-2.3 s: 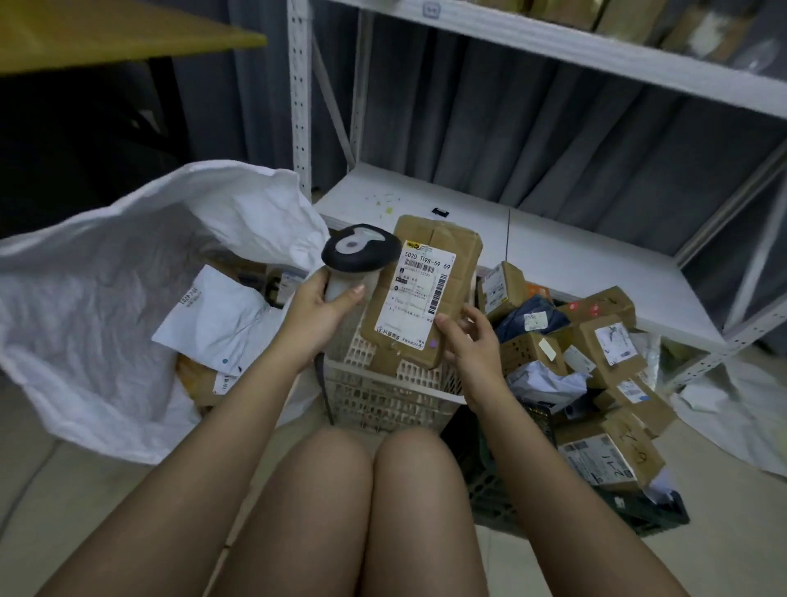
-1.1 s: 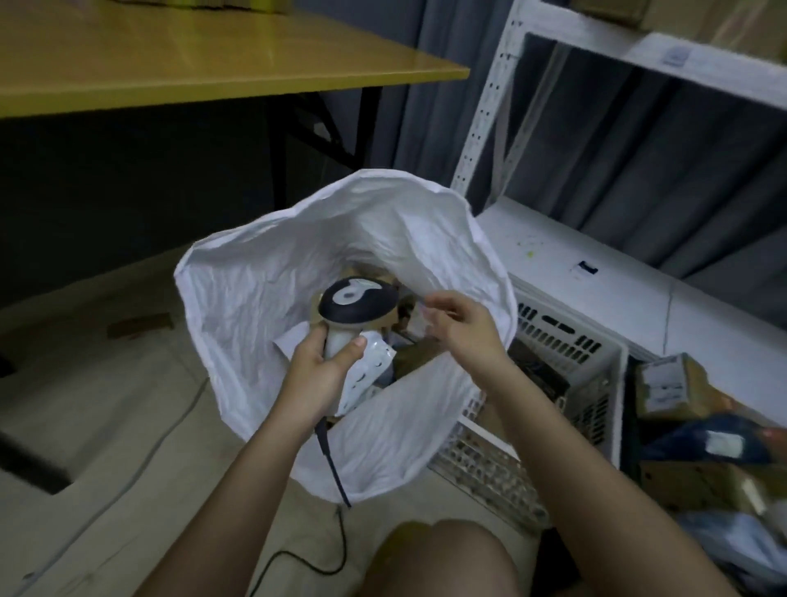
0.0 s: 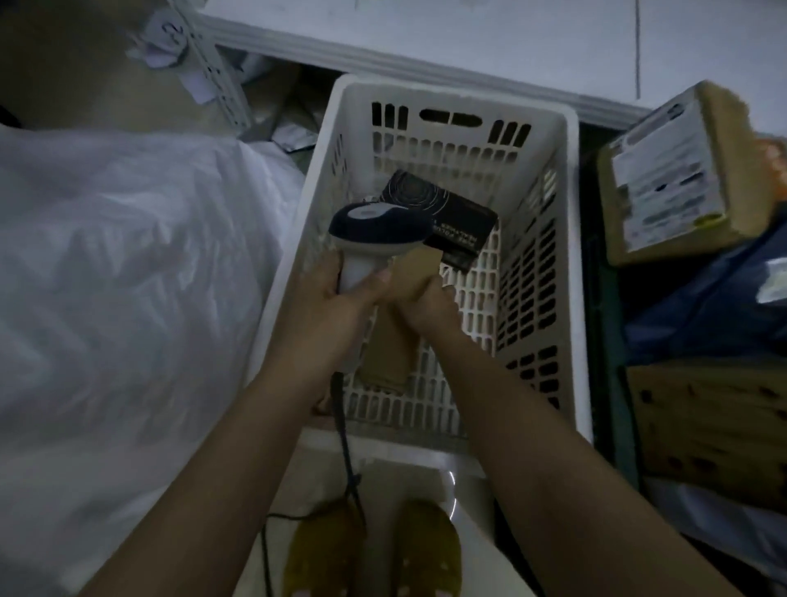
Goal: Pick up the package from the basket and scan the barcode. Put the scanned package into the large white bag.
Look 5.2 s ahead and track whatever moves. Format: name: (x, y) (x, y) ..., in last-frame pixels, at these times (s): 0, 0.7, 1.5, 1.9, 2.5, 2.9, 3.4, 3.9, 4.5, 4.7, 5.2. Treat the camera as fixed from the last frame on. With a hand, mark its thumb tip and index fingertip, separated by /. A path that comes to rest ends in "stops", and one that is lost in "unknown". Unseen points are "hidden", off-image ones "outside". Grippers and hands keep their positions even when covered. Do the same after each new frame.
handheld barcode scanner: (375, 241) (350, 235) (369, 553) (334, 437) (262, 561) outside outside outside outside outside outside
long narrow brown cardboard box: (398, 318) (434, 281) (571, 515) (559, 492) (647, 537) (485, 489) (466, 432) (501, 423) (519, 389) (520, 386) (535, 391)
left hand: (387, 262)/(387, 243) (362, 264)/(364, 252) outside (389, 527)/(380, 468) outside/(318, 541) outside outside outside outside outside outside
right hand: (392, 292)/(433, 276) (423, 262)/(504, 221) unknown

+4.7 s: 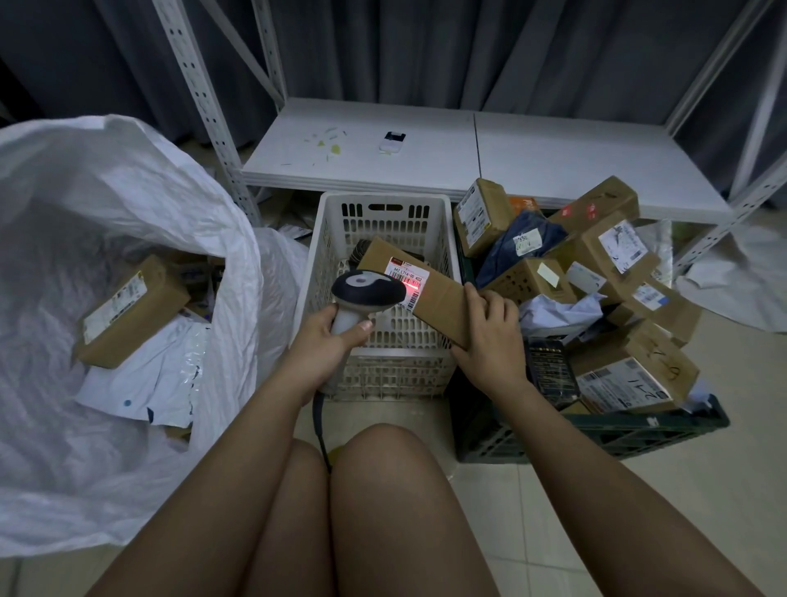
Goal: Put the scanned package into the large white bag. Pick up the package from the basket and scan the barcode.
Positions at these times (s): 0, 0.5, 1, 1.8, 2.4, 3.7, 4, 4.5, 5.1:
handheld barcode scanner: (364, 299) (367, 290) (191, 223) outside (0, 325) (367, 231) (360, 238) (353, 236) (343, 250)
long narrow brown cardboard box: (418, 292) (418, 282) (310, 186) (152, 332) (148, 291) hidden hidden hidden (192, 292)
black box with gold print: (374, 251) (374, 251) (374, 251) (374, 251) (374, 251) (374, 251) (387, 258) (382, 275) (402, 311)
left hand: (370, 319)/(369, 311) (371, 314)/(370, 300) (212, 259)/(205, 233) outside (23, 346)/(29, 336) (372, 240)/(372, 240) (365, 245)/(366, 245) (360, 245)/(359, 249) (353, 268)/(354, 267)
right hand: (455, 351)/(473, 290) (453, 344)/(476, 284) (354, 290)/(395, 189) (102, 355)/(151, 290) (142, 330)/(153, 316) (403, 268)/(406, 262) (396, 278)/(408, 246) (379, 283)/(400, 265) (413, 351)/(438, 299)

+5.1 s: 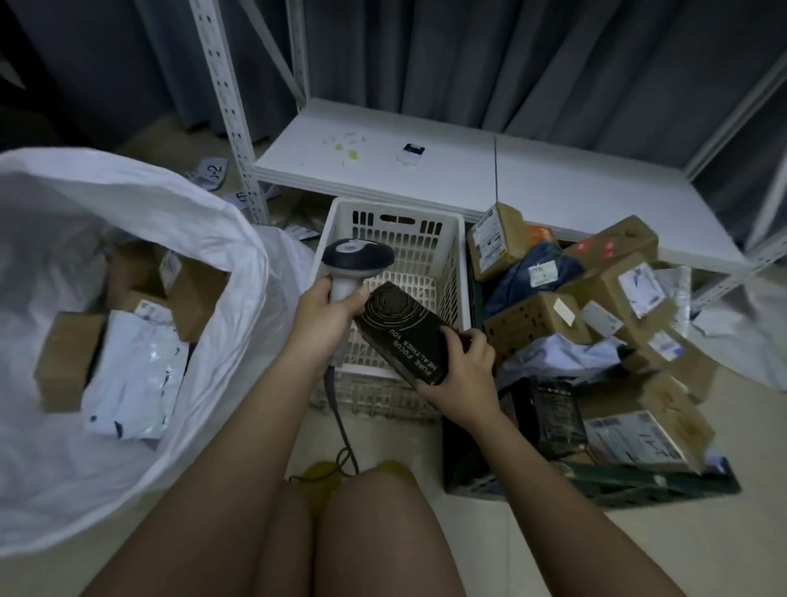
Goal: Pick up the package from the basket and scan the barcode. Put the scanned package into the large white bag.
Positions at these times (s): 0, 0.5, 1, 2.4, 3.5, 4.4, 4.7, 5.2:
handheld barcode scanner: (354, 266) (358, 289) (365, 290) (353, 291) (265, 227) (184, 378) (181, 368) outside
black box with gold print: (408, 336) (414, 340) (410, 349) (411, 345) (395, 325) (334, 399) (325, 399) outside
left hand: (363, 286)/(363, 285) (364, 308)/(364, 301) (370, 308)/(368, 302) (359, 312)/(359, 305) (281, 294)/(260, 243) (196, 447)/(176, 419) (195, 434)/(171, 415) outside
right hand: (415, 379)/(446, 326) (424, 350)/(435, 341) (422, 349)/(439, 347) (412, 380)/(445, 340) (464, 339)/(454, 184) (453, 357)/(391, 201) (446, 357)/(385, 200) (165, 389)/(176, 163)

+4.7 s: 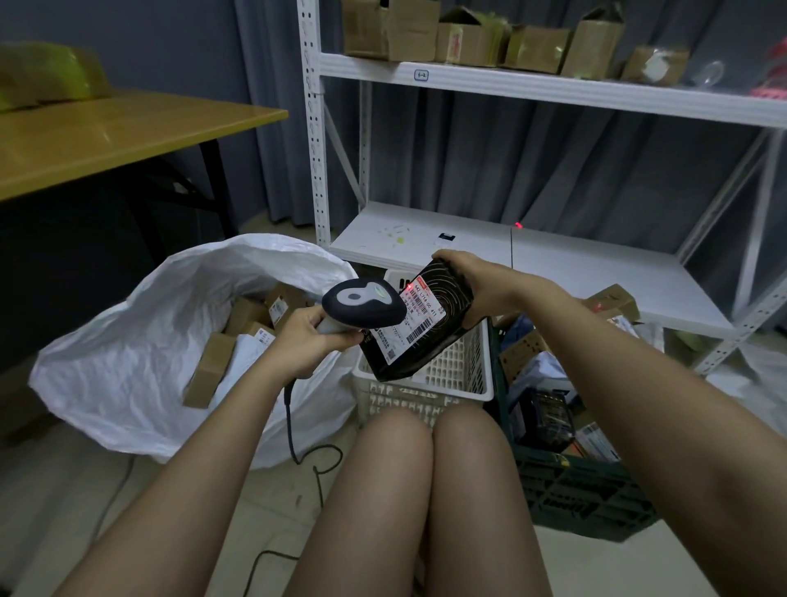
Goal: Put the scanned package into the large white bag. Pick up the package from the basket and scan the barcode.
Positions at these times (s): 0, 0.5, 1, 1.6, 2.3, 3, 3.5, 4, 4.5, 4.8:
handheld barcode scanner: (360, 308) (217, 314) (130, 361) (173, 329) (337, 264) (646, 361) (642, 382) (665, 334) (486, 246) (392, 245)
black box with gold print: (416, 319) (345, 314) (259, 322) (222, 300) (191, 352) stops
pale lavender mailer: (541, 373) (541, 373) (541, 373) (541, 373) (541, 373) (541, 373) (571, 360) (540, 279) (389, 264) (318, 287)
left hand: (359, 339)/(357, 324) (236, 333)/(225, 326) (150, 372)/(141, 375) (187, 339)/(183, 341) (346, 280)/(344, 273) (579, 345)/(583, 348) (554, 353)/(553, 338) (515, 268)/(498, 254) (352, 244)/(339, 218) (277, 242)/(261, 215)
right hand: (465, 328)/(436, 255) (362, 308)/(359, 237) (257, 332)/(279, 277) (237, 316)/(241, 291) (366, 293)/(355, 286) (627, 367)/(631, 366) (625, 390)/(633, 388) (627, 333)/(642, 342) (448, 264)/(471, 256) (358, 278)/(378, 256)

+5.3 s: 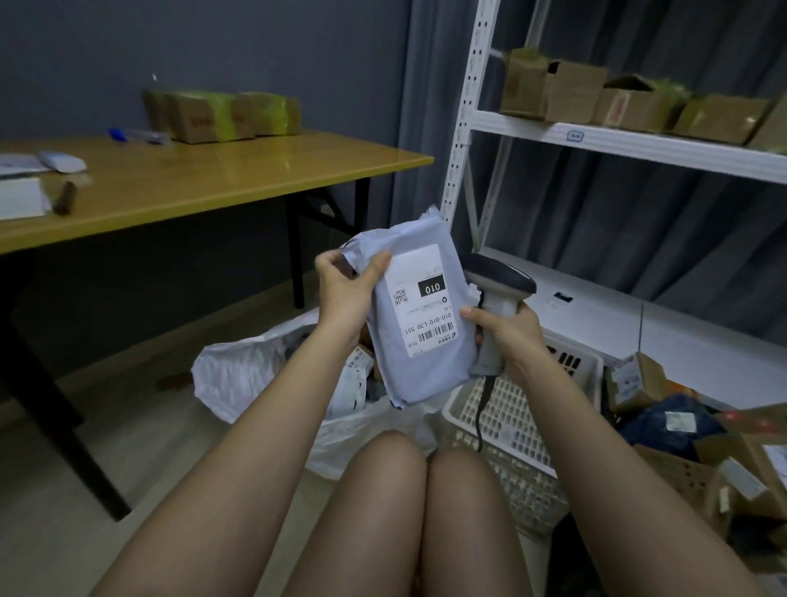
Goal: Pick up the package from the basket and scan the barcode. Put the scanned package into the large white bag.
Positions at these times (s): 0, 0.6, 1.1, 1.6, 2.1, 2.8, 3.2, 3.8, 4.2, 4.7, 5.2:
handheld barcode scanner: (499, 288) (445, 282) (477, 286) (477, 282) (446, 317) (455, 310) (440, 306) (477, 277) (471, 285) (475, 285) (468, 268)
pale lavender mailer: (414, 308) (401, 336) (405, 297) (379, 295) (374, 288) (319, 336) (344, 356) (396, 334) (404, 345) hidden hidden
large white woven bag: (314, 394) (314, 394) (314, 394) (314, 394) (314, 394) (338, 380) (338, 378) (361, 357) (360, 362) (360, 372) (371, 351)
left hand: (388, 253)/(350, 253) (390, 304)/(368, 279) (390, 316)/(368, 303) (375, 309)/(368, 301) (370, 309)/(360, 296) (301, 349)/(299, 339) (319, 356)/(325, 349) (372, 334)/(378, 329) (374, 351)/(381, 341) (365, 334)/(360, 338) (360, 269)/(365, 257)
right hand: (461, 310)/(479, 302) (431, 314)/(444, 292) (442, 291)/(471, 291) (457, 295)/(469, 287) (419, 333)/(436, 351) (435, 325)/(451, 320) (437, 327)/(445, 317) (464, 300)/(471, 294) (459, 306)/(466, 302) (461, 304)/(468, 297) (451, 285)/(461, 277)

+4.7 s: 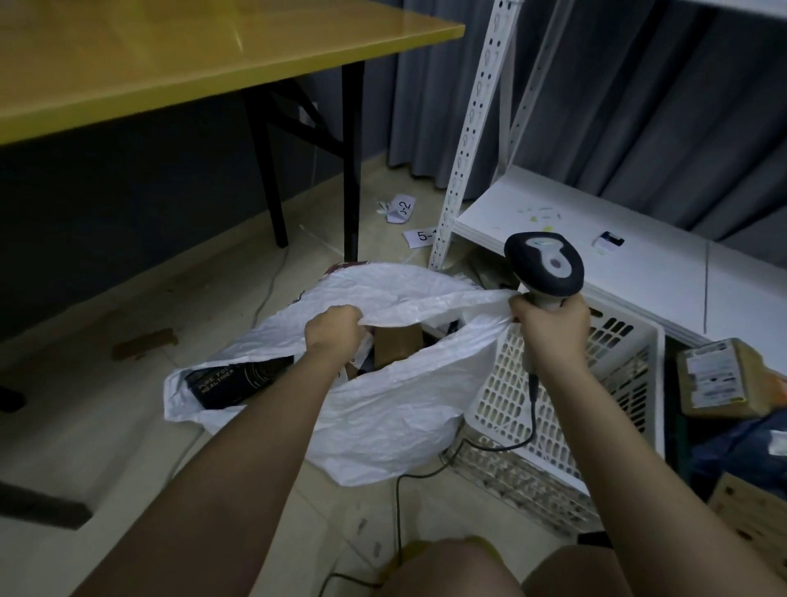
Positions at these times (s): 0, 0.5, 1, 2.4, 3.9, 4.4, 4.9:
handheld barcode scanner: (545, 271) (541, 246) (506, 279) (298, 338) (601, 214) outside outside
large white woven bag: (357, 372) (372, 353) (337, 386) (372, 349) (363, 327) (315, 320) (420, 355)
left hand: (361, 323)/(355, 326) (351, 235)/(358, 213) (273, 378)/(259, 351) (195, 441)/(208, 446) (236, 259)/(152, 203) (611, 337)/(609, 278) outside
right hand: (517, 299)/(531, 292) (505, 273)/(526, 263) (474, 305)/(497, 285) (291, 359)/(304, 352) (554, 233)/(585, 232) outside outside

